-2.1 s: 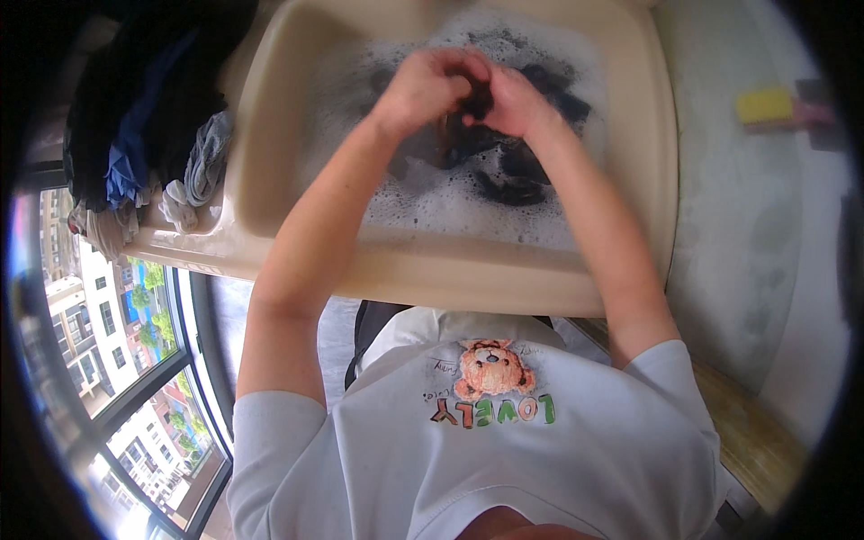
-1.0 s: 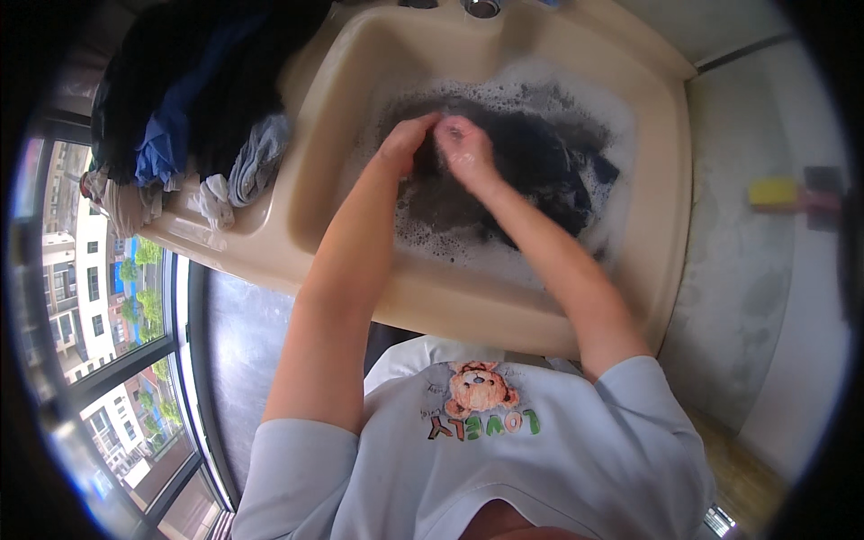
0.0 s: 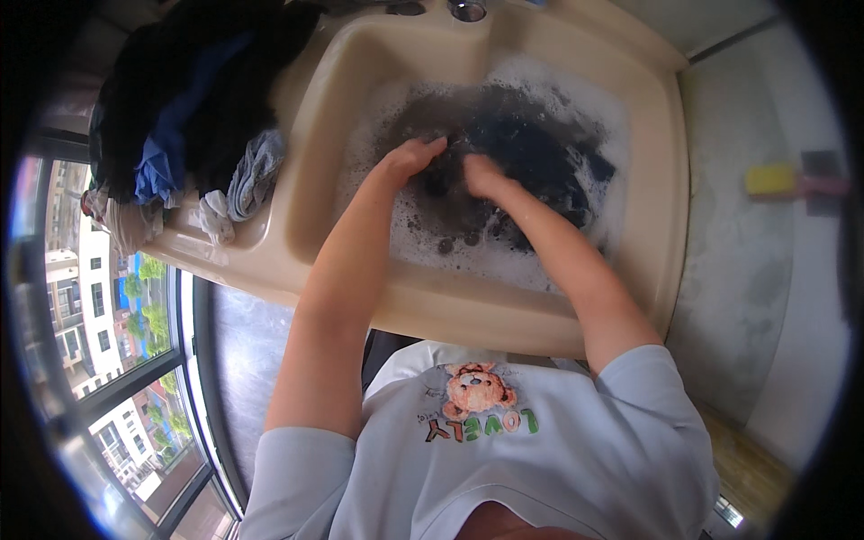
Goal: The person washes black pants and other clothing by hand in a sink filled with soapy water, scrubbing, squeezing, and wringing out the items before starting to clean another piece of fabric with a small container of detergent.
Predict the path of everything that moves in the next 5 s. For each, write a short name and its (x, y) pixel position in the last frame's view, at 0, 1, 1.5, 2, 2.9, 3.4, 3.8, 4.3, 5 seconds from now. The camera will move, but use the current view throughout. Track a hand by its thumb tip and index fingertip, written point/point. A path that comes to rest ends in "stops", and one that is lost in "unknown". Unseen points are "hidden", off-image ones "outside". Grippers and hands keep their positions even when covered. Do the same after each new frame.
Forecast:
small navy and brown garment: (445, 162) (407, 161) (421, 130) (424, 146) (471, 113) (458, 116) (481, 108) (486, 117) (465, 96)
left hand: (449, 137)/(435, 143) (413, 129)/(426, 136) (418, 125)/(409, 114) (427, 100)/(453, 114) (483, 112)/(496, 115) (472, 133)/(449, 130) (481, 97)/(497, 121) (503, 134)/(493, 133) (485, 107)/(440, 108)
right hand: (469, 168)/(468, 153) (403, 130)/(411, 135) (466, 163)/(459, 148) (437, 166)/(424, 156) (491, 85)/(450, 54) (455, 90)/(448, 82) (504, 83)/(460, 48) (452, 58)/(446, 62) (480, 98)/(468, 99)

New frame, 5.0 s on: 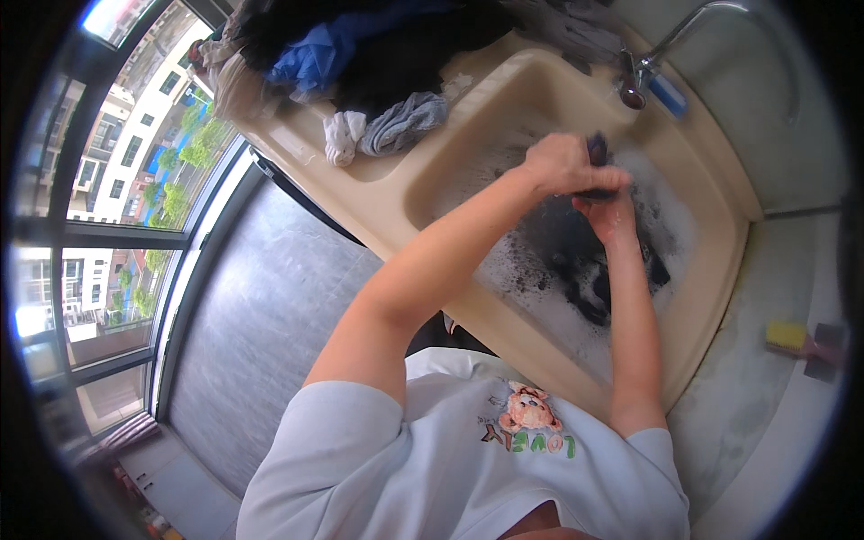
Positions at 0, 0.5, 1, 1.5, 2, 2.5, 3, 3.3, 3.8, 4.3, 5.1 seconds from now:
small navy and brown garment: (597, 165) (327, 128) (317, 138) stops
dark denim pants: (583, 254) (583, 254) (614, 253) (727, 286) (625, 243) (589, 234) (594, 241) (607, 249) (575, 241) (592, 227) (587, 258)
left hand: (616, 182)/(577, 163) (319, 107)/(297, 88) (264, 112)/(263, 105) (612, 258)/(623, 220) (548, 185)/(549, 169) (568, 234)/(572, 215) (546, 250)/(557, 224) (509, 186)/(506, 178) (532, 168)/(531, 159) (538, 166)/(555, 162) (544, 206)/(556, 211)
right hand: (605, 172)/(594, 168) (592, 270)/(599, 247) (578, 264)/(586, 244) (725, 240)/(732, 223) (659, 242)/(659, 234) (590, 265)/(605, 257) (577, 228)/(588, 222) (656, 257)/(660, 255) (581, 230)/(588, 224) (559, 264)/(557, 255) (531, 209)/(528, 200)

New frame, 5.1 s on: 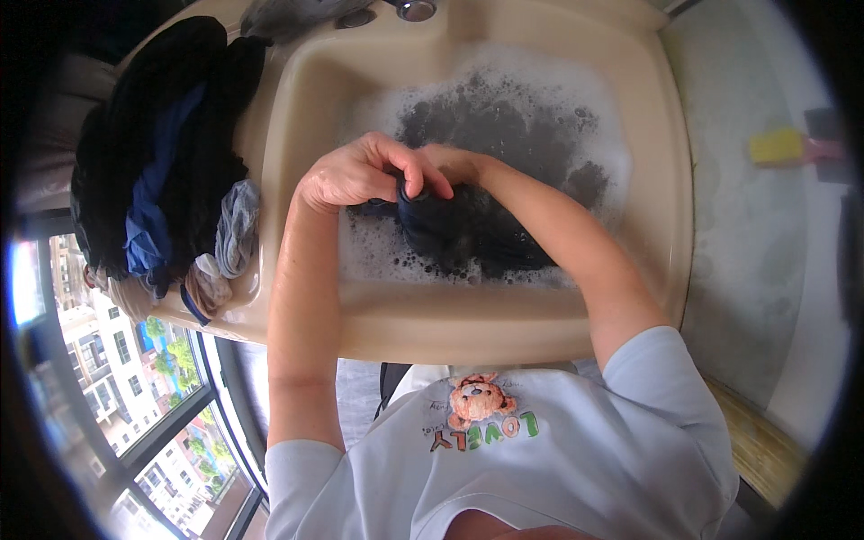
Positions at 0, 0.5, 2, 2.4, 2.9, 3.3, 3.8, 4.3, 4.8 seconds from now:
dark denim pants: (466, 223) (457, 172) (467, 188) (469, 182) (458, 176) (461, 184) (457, 191) (467, 176) (467, 177)
left hand: (391, 206)/(403, 203) (347, 175)/(355, 152) (391, 114)/(393, 120) (402, 125)/(403, 123) (384, 103)/(397, 106) (395, 140)/(377, 135) (395, 113)/(405, 120) (388, 107)/(386, 114) (396, 133)/(395, 130)
right hand: (417, 181)/(411, 173) (638, 59)/(632, 50) (503, 98)/(516, 104) (496, 108)/(510, 112) (460, 85)/(479, 96) (530, 111)/(541, 109) (433, 146)/(439, 125) (543, 89)/(543, 95) (551, 111)/(558, 101)

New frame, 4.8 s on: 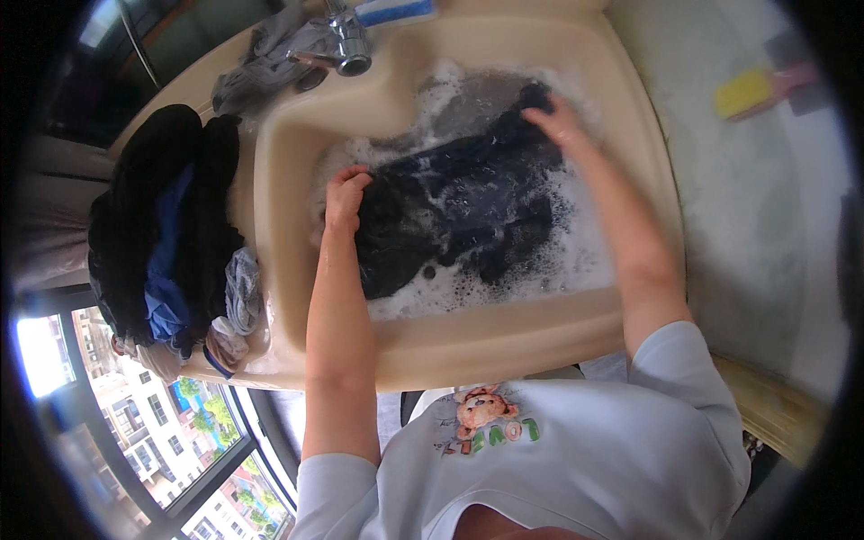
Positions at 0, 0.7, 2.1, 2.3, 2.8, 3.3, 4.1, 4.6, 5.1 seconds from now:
dark denim pants: (452, 202) (448, 204) (442, 211) (428, 220) (434, 226) (427, 218) (448, 231) (439, 208) (438, 216)
left hand: (375, 174)/(375, 171) (363, 154)/(374, 160) (385, 182)/(380, 188) (366, 174)/(368, 175) (378, 164)/(392, 158) (379, 165)/(378, 167) (387, 159)/(397, 159) (379, 157)/(386, 160) (378, 158)/(387, 159)
right hand: (521, 120)/(528, 107) (467, 115)/(477, 114) (477, 131)/(486, 125) (466, 142)/(472, 140) (376, 158)/(384, 153) (466, 121)/(477, 122) (398, 156)/(402, 161) (455, 123)/(461, 125) (441, 150)/(441, 137)

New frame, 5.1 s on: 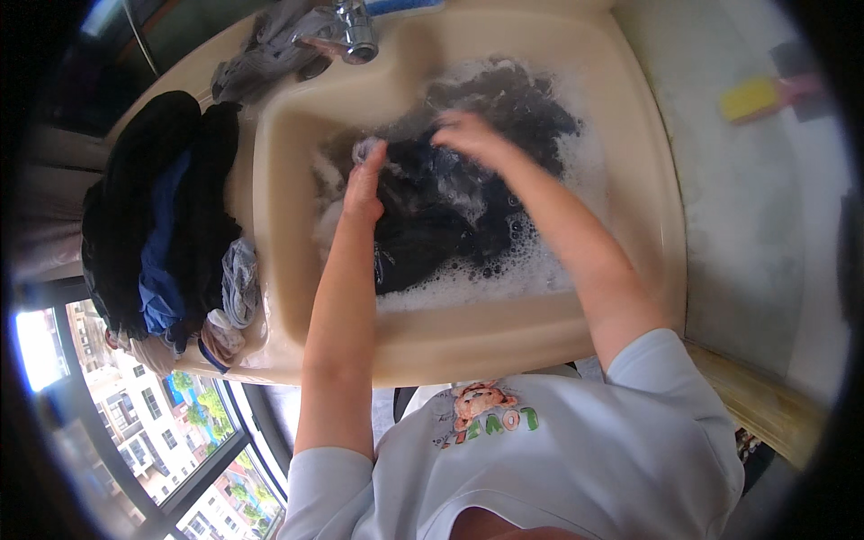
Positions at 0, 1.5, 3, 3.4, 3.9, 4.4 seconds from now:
dark denim pants: (439, 209) (454, 217) (456, 184) (450, 183) (445, 177) (469, 177)
left hand: (379, 149)/(387, 151) (391, 168)/(395, 169) (428, 156)/(427, 165) (364, 181)/(362, 187) (347, 183)/(337, 174) (452, 195)/(446, 177)
right hand: (443, 142)/(443, 130) (396, 162)/(406, 160) (503, 159)/(517, 167) (544, 202)/(541, 181) (556, 137)/(553, 122) (542, 152)/(549, 148)

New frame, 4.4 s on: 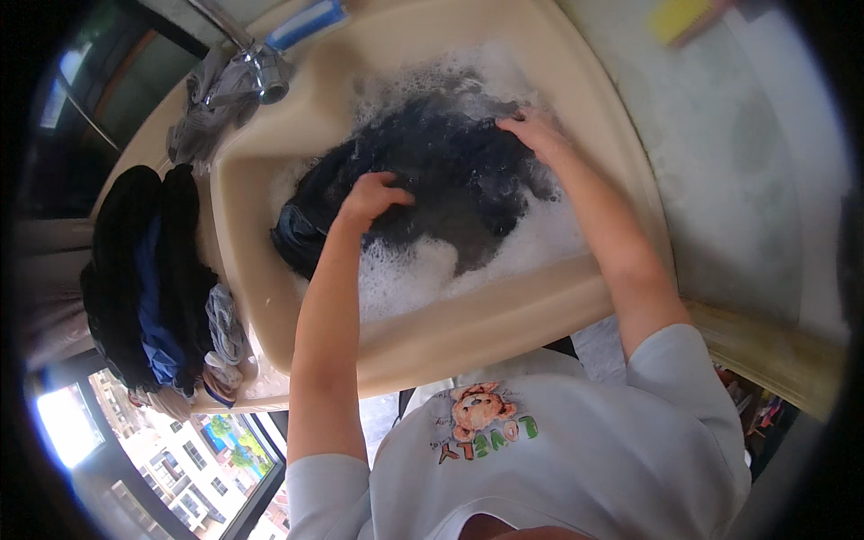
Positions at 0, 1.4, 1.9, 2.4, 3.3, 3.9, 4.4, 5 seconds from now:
dark denim pants: (419, 175) (405, 209) (406, 174) (390, 188) (406, 199) (401, 220) (416, 216) (424, 179)
left hand: (403, 198)/(397, 182) (352, 163)/(368, 160) (382, 167)/(358, 158) (335, 172)/(356, 158) (397, 195)/(390, 184) (419, 225)/(394, 215) (420, 186)/(414, 174) (404, 144)/(411, 122)
right hand: (487, 132)/(495, 126) (380, 154)/(388, 153) (461, 134)/(461, 113) (335, 198)/(343, 184) (477, 119)/(464, 111) (472, 169)/(478, 144) (504, 154)/(491, 147) (460, 119)/(439, 132)

